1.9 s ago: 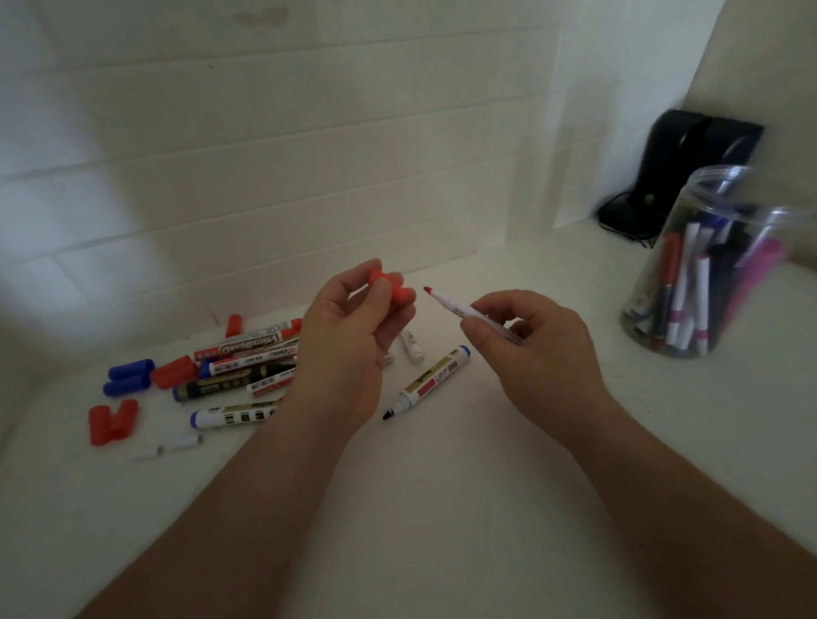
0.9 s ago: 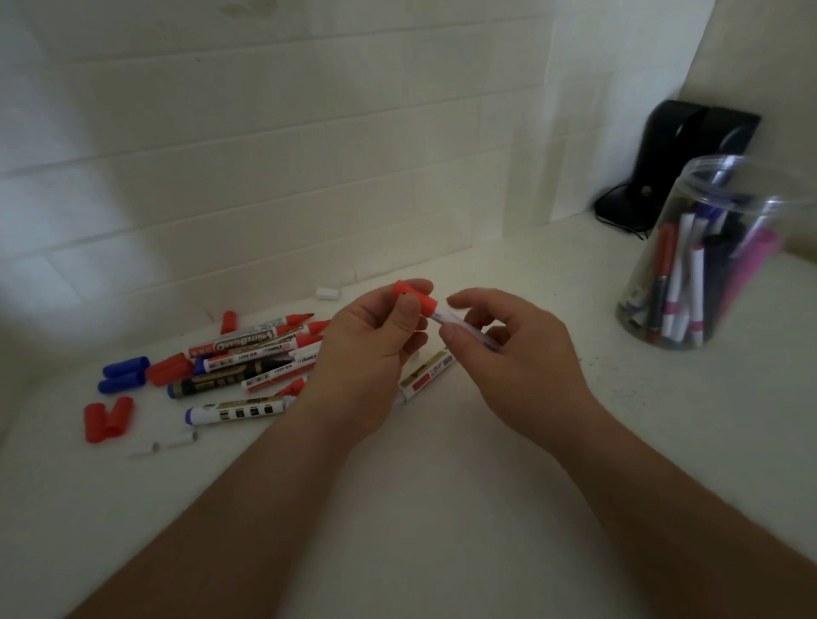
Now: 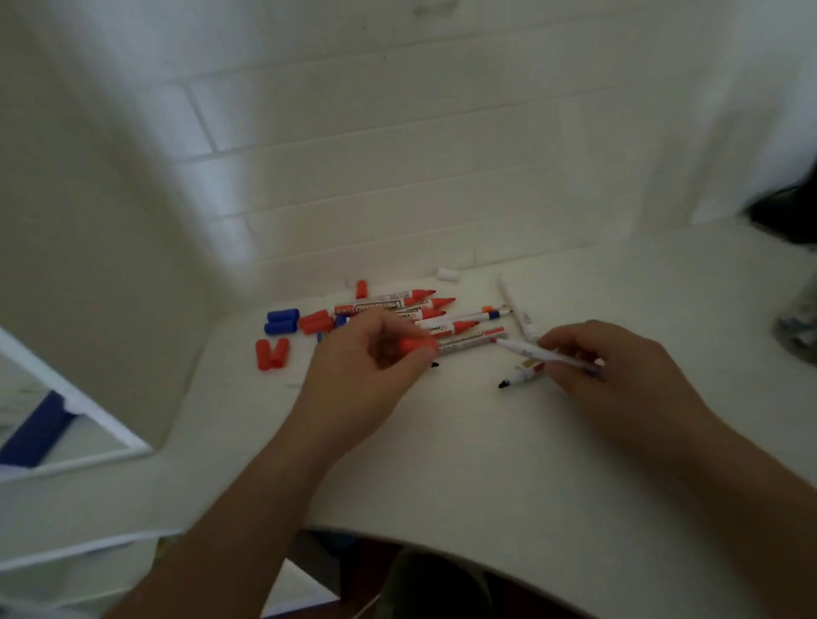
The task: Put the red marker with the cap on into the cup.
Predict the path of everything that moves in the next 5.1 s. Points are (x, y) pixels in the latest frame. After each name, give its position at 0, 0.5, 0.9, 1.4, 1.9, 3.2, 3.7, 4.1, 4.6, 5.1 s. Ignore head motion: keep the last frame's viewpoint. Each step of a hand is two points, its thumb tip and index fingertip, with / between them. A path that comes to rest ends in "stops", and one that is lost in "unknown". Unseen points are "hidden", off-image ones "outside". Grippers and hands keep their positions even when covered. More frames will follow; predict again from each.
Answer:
slim white marker with red tip: (549, 355) (529, 391) (520, 397) (524, 402) stops
red marker cap: (419, 346) (433, 403) (427, 399) (423, 390) stops
all-white marker: (516, 308) (516, 308) (516, 308) (516, 308) (516, 308) (524, 305) (553, 264) (536, 268) (532, 256) (537, 259)
wide white marker cap: (448, 274) (448, 274) (448, 274) (448, 274) (448, 274) hidden (468, 236) (461, 234) (463, 227) (481, 230)
left hand: (436, 348)/(428, 335) (447, 401)/(434, 388) (444, 414)/(428, 392) (291, 389)/(298, 365) (294, 356)/(300, 342) (446, 273)/(462, 263) (467, 241)/(477, 223) (452, 234)/(473, 215) (452, 227)/(467, 223) (474, 233)/(484, 227)
right hand: (548, 368)/(541, 353) (525, 401)/(518, 391) (539, 379)/(534, 374) (555, 366)/(538, 349) (567, 360)/(554, 340) (521, 300)/(535, 295) (554, 268)/(544, 254) (536, 266)/(528, 252) (534, 256)/(527, 240) (540, 257)/(530, 243)

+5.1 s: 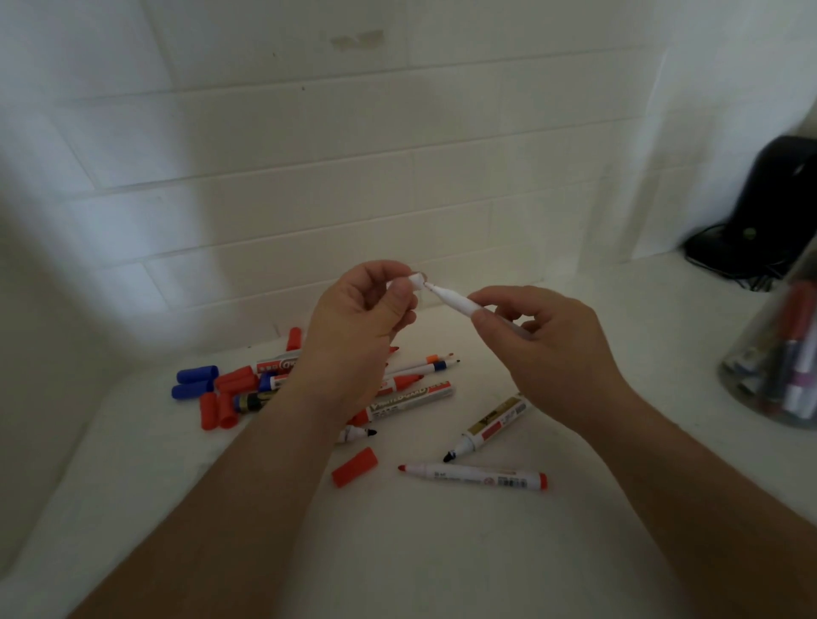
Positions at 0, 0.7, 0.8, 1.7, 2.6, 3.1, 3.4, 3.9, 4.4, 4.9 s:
all-white marker: (477, 311) (449, 319) (449, 320) outside hidden hidden hidden hidden hidden hidden
wide white marker cap: (415, 281) (417, 291) (417, 293) outside hidden hidden hidden hidden hidden hidden
red marker cap: (209, 410) (209, 410) (209, 410) (209, 410) (209, 410) (209, 410) (209, 410) (207, 407) (176, 392) (204, 358)
red whiteboard marker: (402, 402) (402, 402) (402, 402) (402, 402) (402, 402) (402, 402) (402, 402) (402, 402) (394, 404) (435, 385)
left hand: (408, 282)/(417, 277) (401, 277)/(410, 274) (399, 278)/(407, 277) outside (417, 368)/(433, 362) (160, 401)/(188, 376) (176, 412)/(210, 385) (201, 417)/(233, 395) (174, 391)/(193, 351) (203, 347)/(208, 332)
right hand: (481, 310)/(469, 294) (453, 307)/(446, 316) (450, 310)/(444, 318) outside (526, 363)/(511, 350) (295, 374)/(285, 372) (241, 404)/(241, 397) (373, 365)/(365, 368) (407, 406)/(400, 395) (437, 392)/(417, 376)

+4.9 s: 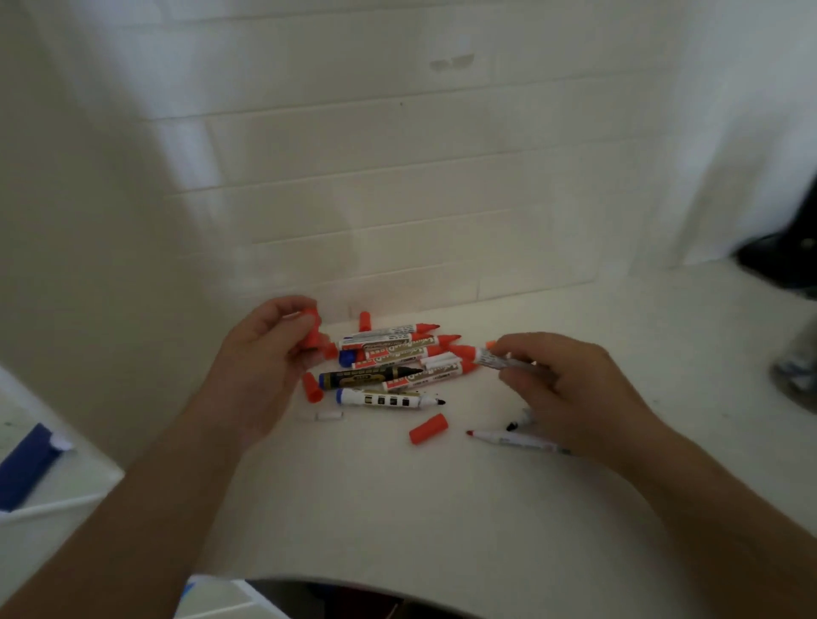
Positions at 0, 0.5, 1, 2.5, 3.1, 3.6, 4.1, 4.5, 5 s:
red marker cap: (428, 429) (428, 429) (428, 429) (428, 429) (428, 429) (428, 429) (428, 429) (428, 429) (433, 403)
red marker cap: (310, 328) (444, 302) (456, 299) (475, 318) outside outside stops
red whiteboard marker: (508, 361) (536, 327) (536, 328) (520, 345) outside outside hidden hidden hidden
red whiteboard marker: (429, 375) (429, 375) (429, 375) (429, 375) (429, 375) (429, 375) (429, 375) (431, 376) (467, 354)
left hand: (310, 319)/(317, 306) (439, 290)/(448, 279) (445, 302)/(462, 287) (480, 320)/(487, 308) (706, 395)/(732, 377) (711, 446)/(741, 446) (595, 388)/(624, 387) (409, 400)/(413, 394) (434, 407)/(423, 401)
right hand: (507, 369)/(490, 354) (538, 333)/(531, 323) (540, 331)/(534, 323) (512, 342)/(508, 342) outside outside (718, 279)/(706, 273) (441, 358)/(426, 349) (469, 359)/(476, 358)

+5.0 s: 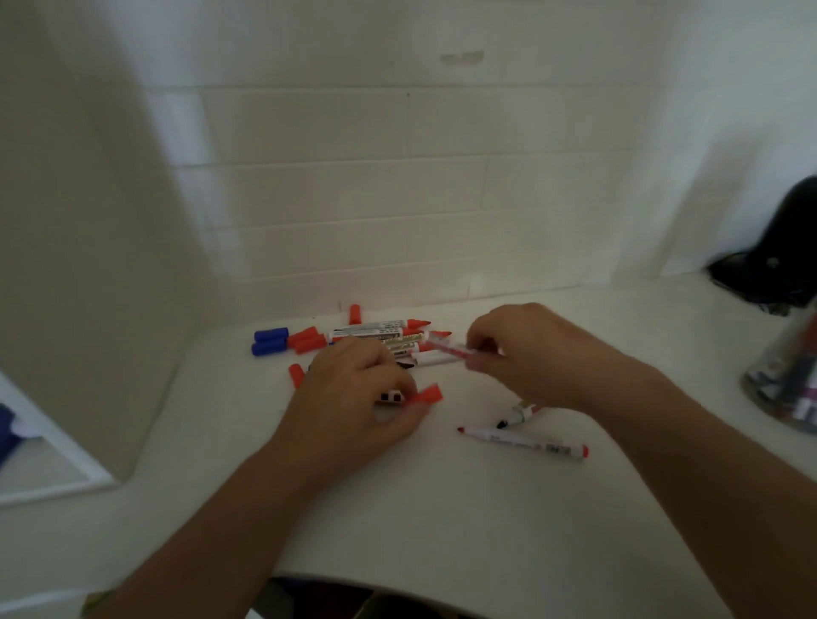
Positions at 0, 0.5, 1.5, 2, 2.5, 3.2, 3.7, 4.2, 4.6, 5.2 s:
red marker cap: (425, 398) (518, 280) (533, 302) (566, 313) (612, 275) outside outside outside outside outside
red whiteboard marker: (462, 351) (629, 326) (580, 345) (599, 356) (654, 333) outside outside outside outside hidden
clear plastic cup of markers: (789, 368) (789, 368) (789, 368) (789, 368) (789, 368) (789, 368) (789, 368) outside outside outside
left hand: (427, 402)/(415, 396) (517, 282)/(525, 275) (533, 295)/(550, 290) (577, 303)/(589, 336) (561, 307)/(587, 314) (640, 385)/(652, 392) (679, 400)/(682, 389) outside outside outside
right hand: (463, 356)/(469, 355) (636, 306)/(620, 318) (557, 342)/(558, 313) (555, 376)/(556, 276) (614, 292)/(610, 235) outside outside outside outside outside

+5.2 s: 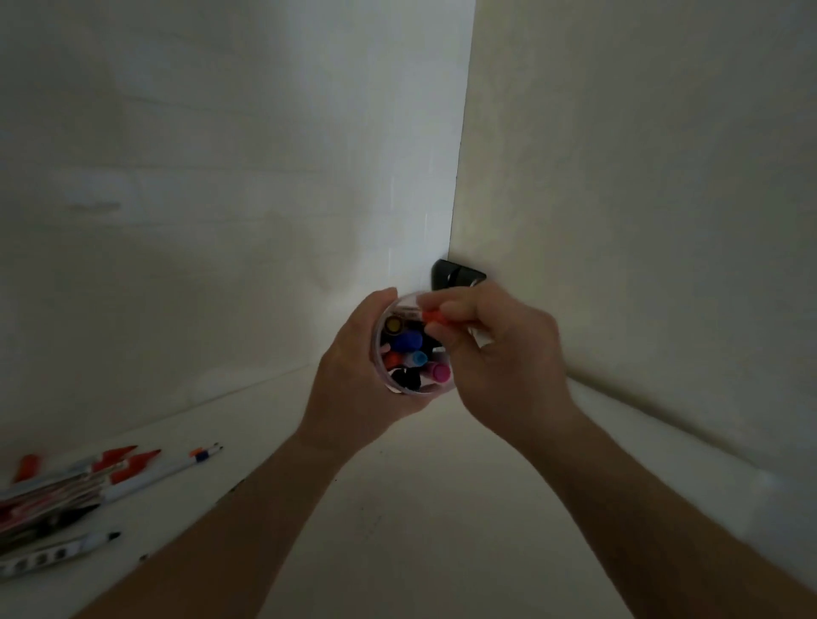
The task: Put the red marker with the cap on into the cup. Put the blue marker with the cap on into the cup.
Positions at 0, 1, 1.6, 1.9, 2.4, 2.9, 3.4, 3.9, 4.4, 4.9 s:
clear plastic cup of markers: (415, 347) (391, 362) (423, 400) (420, 401) (424, 392) (392, 397) stops
thin white marker with blue band: (160, 473) (160, 473) (160, 473) (160, 473) (160, 473) (160, 473) (169, 485) (148, 441) (203, 439) (196, 438)
small white pen cap: outside outside outside outside outside outside outside (22, 563) (150, 494) (149, 496)
left hand: (448, 386)/(396, 304) (422, 371)/(364, 319) (427, 335)/(422, 365) (443, 344)/(399, 329) (228, 391)/(232, 374) (8, 451)/(35, 434) outside outside (143, 502)/(151, 474) (144, 500)/(147, 474)
right hand: (443, 318)/(438, 312) (446, 309)/(434, 290) (403, 410)/(441, 317) (388, 431)/(452, 329) (401, 430)/(443, 352) (173, 447)/(160, 448) (185, 477)/(183, 474) (156, 442)/(150, 444) (205, 431)/(232, 384) (194, 432)/(221, 380)

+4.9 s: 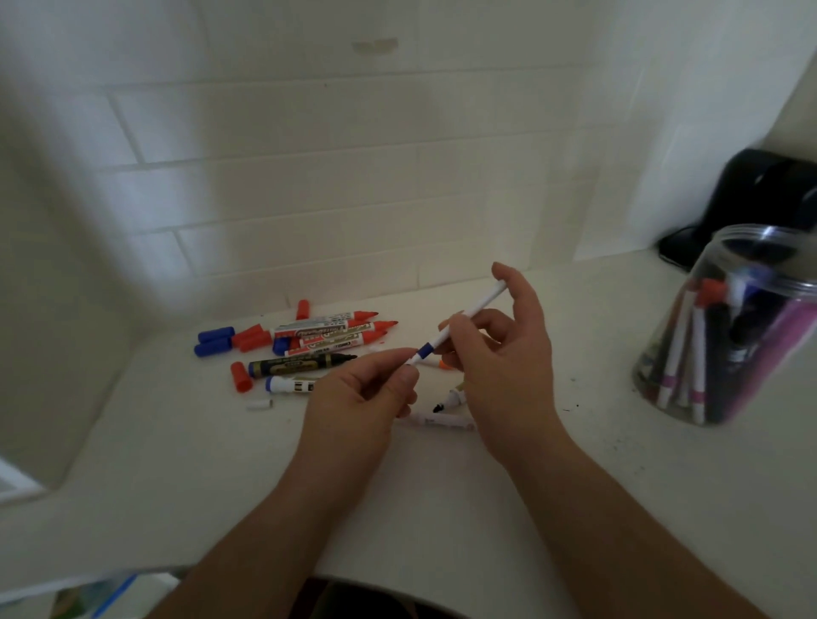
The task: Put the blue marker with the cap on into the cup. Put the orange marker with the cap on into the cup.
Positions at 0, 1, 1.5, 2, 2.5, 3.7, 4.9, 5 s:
thin white marker with blue band: (460, 320) (426, 317) (603, 385) outside outside hidden hidden hidden
small white pen cap: (410, 364) (396, 377) (567, 284) outside outside hidden hidden hidden
thin white marker with orange band: (435, 364) (435, 364) (435, 364) (435, 364) (435, 364) (407, 350) (500, 310) (500, 310)
small white pen cap: (259, 405) (259, 405) (259, 405) hidden hidden hidden (446, 357) (445, 355)
left hand: (411, 367)/(417, 344) (414, 376)/(405, 351) (584, 304)/(572, 323) (661, 420)/(683, 411) (637, 447)/(674, 434) (259, 413)/(265, 400) (447, 372)/(452, 348) (447, 371)/(452, 348)
right hand: (457, 314)/(488, 262) (425, 295)/(440, 241) (573, 345)/(560, 278) outside outside (410, 345)/(399, 339) (519, 296)/(555, 255) (516, 297)/(554, 255)

